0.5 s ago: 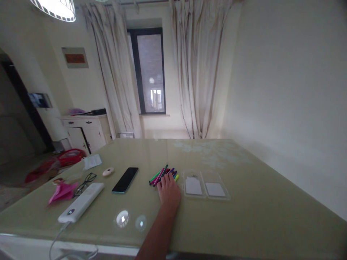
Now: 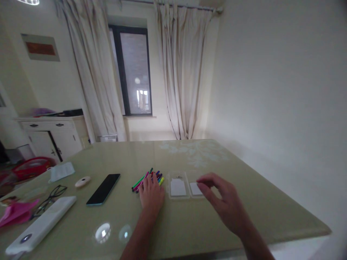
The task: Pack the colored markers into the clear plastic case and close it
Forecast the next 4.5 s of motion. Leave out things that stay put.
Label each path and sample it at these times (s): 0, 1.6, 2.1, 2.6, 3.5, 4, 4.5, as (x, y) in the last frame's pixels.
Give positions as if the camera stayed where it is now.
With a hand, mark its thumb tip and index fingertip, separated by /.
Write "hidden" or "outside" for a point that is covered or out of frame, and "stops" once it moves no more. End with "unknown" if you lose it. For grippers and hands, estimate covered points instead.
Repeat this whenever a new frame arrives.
clear plastic case: (186, 186) (186, 186) (186, 186) (186, 186) (193, 185) (209, 182) (209, 181)
yellow-green marker: (160, 182) (155, 193) (158, 190) (159, 191) (160, 181) (160, 181) hidden
light blue marker: hidden (153, 193) (156, 191) (158, 189) hidden hidden (154, 184)
bright green marker: (139, 181) (145, 172) (142, 174) (147, 171) (141, 172) stops
right hand: (198, 186)/(195, 180) (150, 169)/(156, 167) (147, 166)/(148, 166) (153, 163)/(151, 168) (186, 181)/(186, 174) (205, 177)/(199, 169) (172, 185)/(170, 181)

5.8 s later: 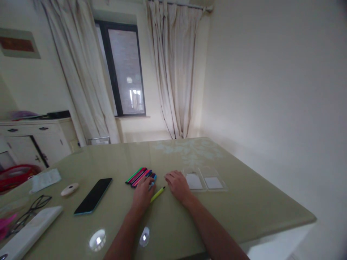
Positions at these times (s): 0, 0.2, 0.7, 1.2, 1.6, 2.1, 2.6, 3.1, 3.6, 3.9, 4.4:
light blue marker: (152, 182) (155, 182) (158, 179) (163, 179) (156, 185) (158, 195) stops
dark purple marker: hidden hidden hidden hidden hidden (149, 181) (157, 184) (153, 186) (154, 194) stops
left hand: (154, 185)/(154, 182) (153, 186)/(154, 183) (155, 181)/(159, 178) (154, 182)/(160, 179) (149, 184)/(152, 185) (145, 184)/(146, 185) (156, 185)/(157, 183) (153, 186)/(155, 185) (144, 185)/(144, 185) (144, 185)/(145, 185) (149, 182)/(150, 186)
right hand: (166, 181)/(164, 180) (160, 192)/(158, 191) (164, 183)/(161, 176) (169, 177)/(168, 176) (174, 175)/(173, 174) (174, 177)/(172, 177) (163, 184)/(161, 183) (178, 174)/(176, 174) (175, 178)/(174, 177) (166, 180)/(164, 177) (168, 180)/(164, 178)

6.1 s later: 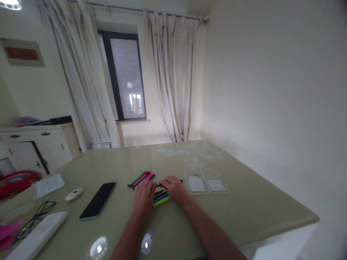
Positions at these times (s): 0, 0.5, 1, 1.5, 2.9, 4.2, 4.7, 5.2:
dark green marker: (157, 185) (152, 188) (153, 195) (153, 195) (153, 195) (153, 195) hidden hidden
dark blue marker: hidden (150, 181) (149, 182) (151, 180) (158, 191) stops
orange marker: hidden hidden (147, 180) (147, 180) (147, 180) (142, 179) (156, 191) (154, 194)
left hand: (155, 184)/(156, 185) (150, 186)/(150, 186) (141, 186)/(142, 186) (144, 185)/(145, 184) (138, 188)/(139, 186) (140, 181)/(141, 180) (152, 190)/(153, 191) (138, 188)/(137, 187)
right hand: (161, 186)/(159, 184) (183, 173)/(180, 172) (183, 178)/(180, 178) (171, 179)/(168, 173) (171, 178)/(172, 179) (183, 172)/(181, 170) (175, 182)/(174, 183) (174, 181)/(172, 182)

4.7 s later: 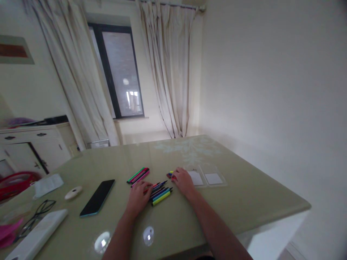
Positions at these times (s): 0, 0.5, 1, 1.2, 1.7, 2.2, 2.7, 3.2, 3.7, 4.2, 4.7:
magenta marker: (142, 178) (144, 180) (157, 181) (154, 179) (154, 185) stops
black marker: hidden (142, 178) (142, 178) (142, 178) (142, 178) (143, 177) (147, 180) (157, 179) (157, 178) (143, 177) (146, 187)
left hand: (151, 186)/(152, 187) (137, 184)/(137, 184) (154, 182)/(156, 182) (146, 179)/(149, 181) (149, 184)/(152, 184) (138, 184)/(139, 182) (139, 183)/(140, 183) (151, 179)/(153, 179) (151, 178)/(151, 177) (136, 177)/(137, 177) (141, 185)/(145, 183)
right hand: (173, 178)/(172, 178) (172, 176)/(170, 178) (163, 182)/(161, 180) (171, 176)/(167, 174) (175, 171)/(172, 171) (178, 175)/(173, 173) (169, 177)/(165, 174) (164, 178)/(162, 174) (165, 178)/(162, 175) (184, 163)/(182, 162) (179, 174)/(178, 175)

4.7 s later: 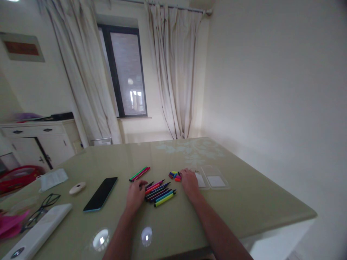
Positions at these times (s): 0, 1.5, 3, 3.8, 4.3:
pink marker: (142, 175) (147, 172) hidden (148, 187) (148, 187)
red marker: (140, 173) hidden (159, 180) (146, 184) (146, 184)
bright green marker: (138, 174) (138, 174) (138, 174) (138, 173) (147, 173)
left hand: (143, 184)/(147, 182) (140, 174)/(142, 174) (155, 179)/(157, 179) (133, 178)/(134, 176) (139, 176)/(140, 176)
right hand: (181, 175)/(180, 175) (177, 171)/(174, 171) (166, 179)/(165, 178) (176, 176)/(174, 176) (170, 176)/(169, 171)

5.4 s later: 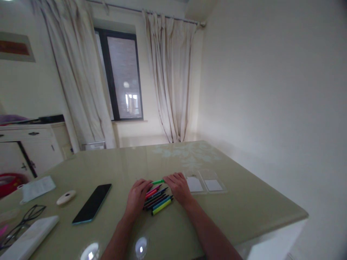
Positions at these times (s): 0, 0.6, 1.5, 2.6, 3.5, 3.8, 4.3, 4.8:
yellow-green marker: (162, 207) (162, 207) (162, 207) (156, 193) (156, 188) stops
light blue marker: (161, 204) (161, 204) (161, 204) hidden hidden (159, 189) hidden hidden
bright green marker: (156, 182) (146, 187) hidden (141, 179) stops
yellow-green marker cap: hidden hidden hidden hidden hidden (170, 174) (163, 182) (161, 186)
left hand: (148, 183)/(151, 183) (142, 190)/(144, 188) unknown
right hand: (168, 181)/(165, 178) (175, 181)/(170, 177) (167, 181)/(165, 176) (172, 181)/(169, 181) (176, 176)/(174, 178) (172, 174)/(171, 175) (164, 179)/(162, 181) (162, 182)/(163, 184)

